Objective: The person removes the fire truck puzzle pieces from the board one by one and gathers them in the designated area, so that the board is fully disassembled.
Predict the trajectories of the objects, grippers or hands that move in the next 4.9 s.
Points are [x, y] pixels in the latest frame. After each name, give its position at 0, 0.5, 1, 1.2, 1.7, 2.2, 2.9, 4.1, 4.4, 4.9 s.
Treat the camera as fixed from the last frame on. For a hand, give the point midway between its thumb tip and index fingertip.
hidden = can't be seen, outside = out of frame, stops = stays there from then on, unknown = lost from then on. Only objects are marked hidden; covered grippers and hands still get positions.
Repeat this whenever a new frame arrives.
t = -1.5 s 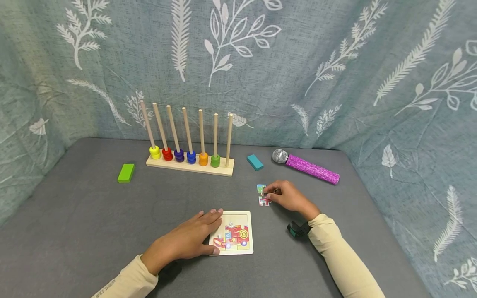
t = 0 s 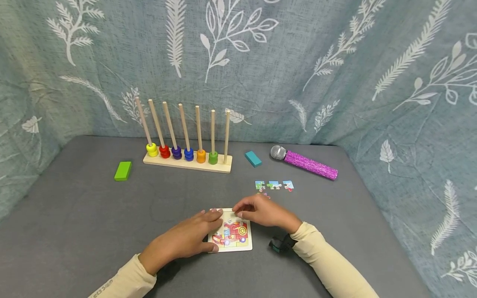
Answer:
red and blue puzzle piece with truck window: [230, 229] [230, 229] [230, 229] [230, 229] [230, 229] [229, 229] [230, 229] [230, 230] [231, 228] [238, 222]
left hand: [213, 231] [212, 236] [211, 236] [211, 236] [212, 235] [213, 235] [213, 235] [216, 245] [215, 246] [218, 241]
right hand: [228, 211] [224, 214] [222, 215] [221, 213] [221, 212] [219, 216] [220, 223] [219, 222] [220, 220] [228, 211]

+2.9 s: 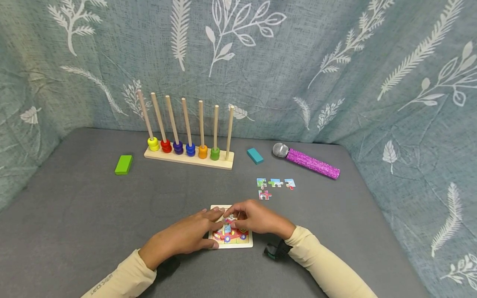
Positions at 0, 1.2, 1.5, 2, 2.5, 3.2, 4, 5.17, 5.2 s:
red and blue puzzle piece with truck window: [230, 226] [230, 227] [232, 224] [239, 219] [252, 205] [272, 195] [278, 195] stops
left hand: [214, 231] [217, 241] [216, 242] [218, 238] stops
right hand: [220, 220] [220, 219] [221, 217] [229, 208] [240, 196] [260, 186] [266, 189] stops

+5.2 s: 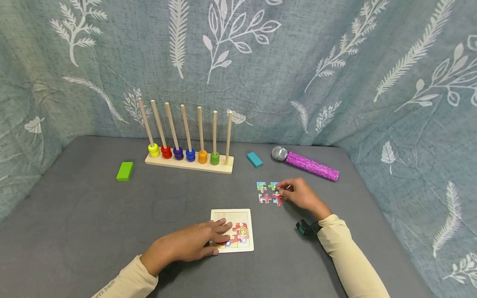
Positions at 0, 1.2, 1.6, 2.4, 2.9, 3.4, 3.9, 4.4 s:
right hand: [268, 189] [237, 213] [233, 219] [231, 224] [232, 226] [233, 227] [232, 225] [235, 216]

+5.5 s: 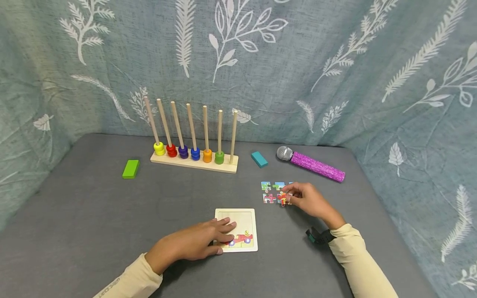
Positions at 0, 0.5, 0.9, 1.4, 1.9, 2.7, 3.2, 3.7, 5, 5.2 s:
red puzzle piece with yellow hose: [285, 198] [293, 194] [295, 199] [295, 199] [295, 200] hidden hidden [296, 199] stops
right hand: [273, 194] [282, 190] [283, 194] [283, 194] [284, 194] [272, 194] [255, 207] [237, 223] [219, 234] [218, 234]

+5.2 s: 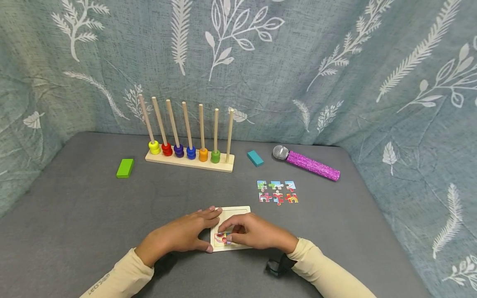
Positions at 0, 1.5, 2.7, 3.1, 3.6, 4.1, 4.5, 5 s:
puzzle piece with truck front bumper: [221, 239] [231, 229] [265, 210] stops
right hand: [214, 233] [221, 219] [254, 202] [256, 202] [256, 202] [256, 203] [258, 202] [250, 208]

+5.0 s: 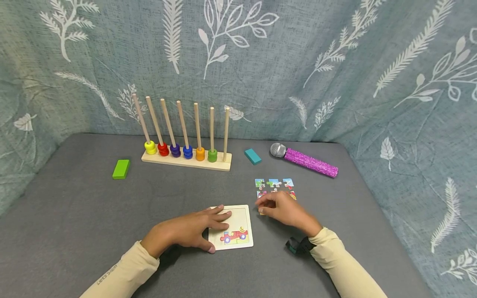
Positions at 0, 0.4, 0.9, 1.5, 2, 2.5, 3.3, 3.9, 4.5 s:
puzzle piece with truck wheel: [229, 238] [229, 238] [229, 238] [228, 239] [228, 239] [229, 239] [235, 234] [248, 225] [268, 213]
right hand: [248, 206] [237, 216] [228, 228] [225, 233] [223, 233] [221, 232] [225, 228] [238, 218] [257, 208]

